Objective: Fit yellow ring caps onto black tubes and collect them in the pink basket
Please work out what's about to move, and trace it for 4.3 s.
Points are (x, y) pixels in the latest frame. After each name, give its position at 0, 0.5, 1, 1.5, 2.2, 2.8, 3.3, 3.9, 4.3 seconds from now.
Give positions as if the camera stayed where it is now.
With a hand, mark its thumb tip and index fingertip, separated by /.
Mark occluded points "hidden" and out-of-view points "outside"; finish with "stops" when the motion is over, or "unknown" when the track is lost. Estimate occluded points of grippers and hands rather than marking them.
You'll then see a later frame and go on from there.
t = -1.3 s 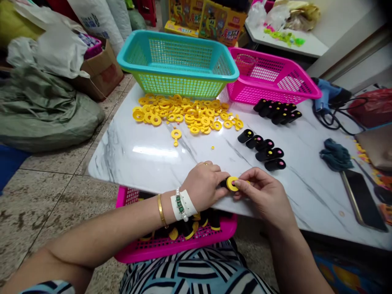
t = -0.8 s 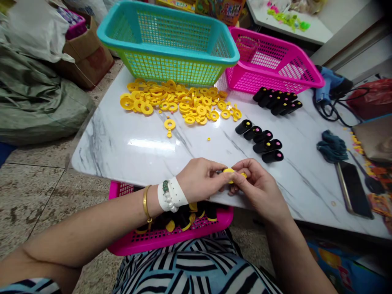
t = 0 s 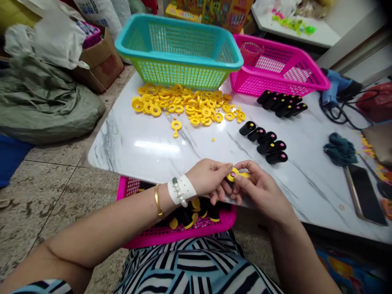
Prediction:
black tube with pink tip: (230, 177) (225, 175) (230, 176) (229, 181) (226, 185) (227, 184) hidden hidden hidden
yellow ring cap: (233, 174) (232, 173) (234, 176) (232, 178) (227, 181) (227, 178) hidden hidden hidden
yellow ring cap: (176, 126) (176, 126) (176, 126) (176, 126) (176, 126) (176, 126) (175, 124) (223, 159) (219, 183)
left hand: (235, 167)/(238, 186) (228, 181)/(235, 163) (233, 183)/(235, 173) (229, 185)/(226, 175) (217, 193)/(224, 173) (192, 177)/(199, 168) (182, 145)/(181, 131) (219, 152)/(225, 153) (237, 131)/(241, 125)
right hand: (232, 173)/(232, 171) (231, 174)/(236, 172) (247, 173)/(242, 171) (233, 169)/(229, 165) (218, 185)/(223, 179) (223, 181)/(225, 177) (219, 219)/(206, 209) (213, 189)/(222, 165) (214, 199)/(213, 187)

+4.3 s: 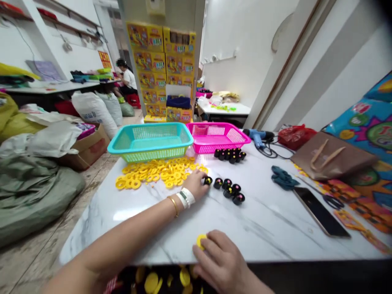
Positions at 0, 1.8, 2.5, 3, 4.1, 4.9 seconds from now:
black tube with yellow tip: (208, 180) (191, 233) (193, 234) (193, 236) (195, 236) hidden
yellow ring cap: (202, 241) (222, 241) (198, 234) (200, 231) (201, 229) hidden
left hand: (207, 184)/(208, 179) (191, 244)/(192, 228) (198, 238)/(197, 228) (200, 241)/(197, 231) (199, 236)/(200, 231) (148, 193)/(145, 186)
right hand: (196, 262)/(194, 248) (222, 262)/(215, 242) (195, 226)/(192, 225) (195, 224)/(196, 226) (190, 229)/(194, 221) (225, 273)/(217, 258)

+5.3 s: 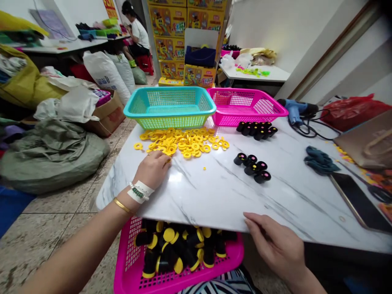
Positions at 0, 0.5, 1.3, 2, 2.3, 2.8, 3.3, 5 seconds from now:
black tube with pink tip: (240, 159) (240, 159) (240, 159) (222, 182) (220, 193) (222, 195) (225, 195) (227, 247)
yellow ring cap: hidden (168, 164) (257, 202) (251, 205) (229, 193) (227, 193) (229, 193) (230, 244)
left hand: (170, 163)/(170, 162) (171, 168)/(167, 167) (254, 200)/(250, 207) (223, 186)/(224, 180) (225, 199)/(227, 191) (228, 201)/(227, 199) (232, 190)/(233, 192) (227, 254)/(226, 233)
right hand: (251, 224)/(246, 217) (252, 223)/(248, 217) (263, 195)/(260, 192) (251, 203)/(248, 201) (229, 191)/(232, 190) (226, 189)/(232, 191) (229, 189)/(230, 190) (231, 252)/(227, 230)

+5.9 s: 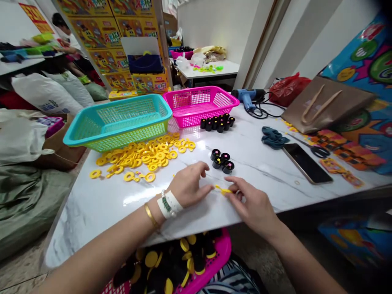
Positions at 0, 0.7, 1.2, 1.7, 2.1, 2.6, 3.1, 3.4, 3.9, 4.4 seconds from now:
black tube with pink tip: (228, 167) (217, 171) (220, 198) (210, 213) (209, 215) (210, 216) (215, 218) (210, 229) hidden hidden
yellow ring cap: (223, 190) (228, 196) (252, 203) (213, 218) (213, 213) (212, 213) (215, 216) (212, 233) hidden hidden
left hand: (212, 186)/(209, 174) (224, 177)/(216, 166) (218, 205)/(221, 195) (214, 219)/(213, 207) (214, 220)/(213, 214) (215, 214)/(215, 205) (217, 221)/(217, 214) (213, 238)/(212, 208) (164, 211)/(166, 212) (233, 234)/(230, 242)
right hand: (230, 191)/(226, 178) (231, 193)/(221, 180) (251, 206)/(247, 202) (214, 210)/(220, 210) (208, 204)/(218, 205) (210, 205)/(217, 206) (209, 214)/(218, 208) (209, 231)/(211, 222) (207, 255)/(191, 241) (226, 228)/(224, 235)

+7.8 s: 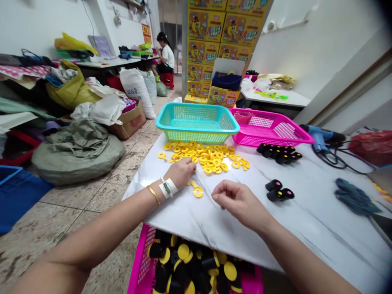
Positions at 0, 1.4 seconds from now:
left hand: (195, 169)/(194, 172) (204, 173)/(204, 175)
right hand: (214, 195)/(214, 198) (259, 264)/(259, 282)

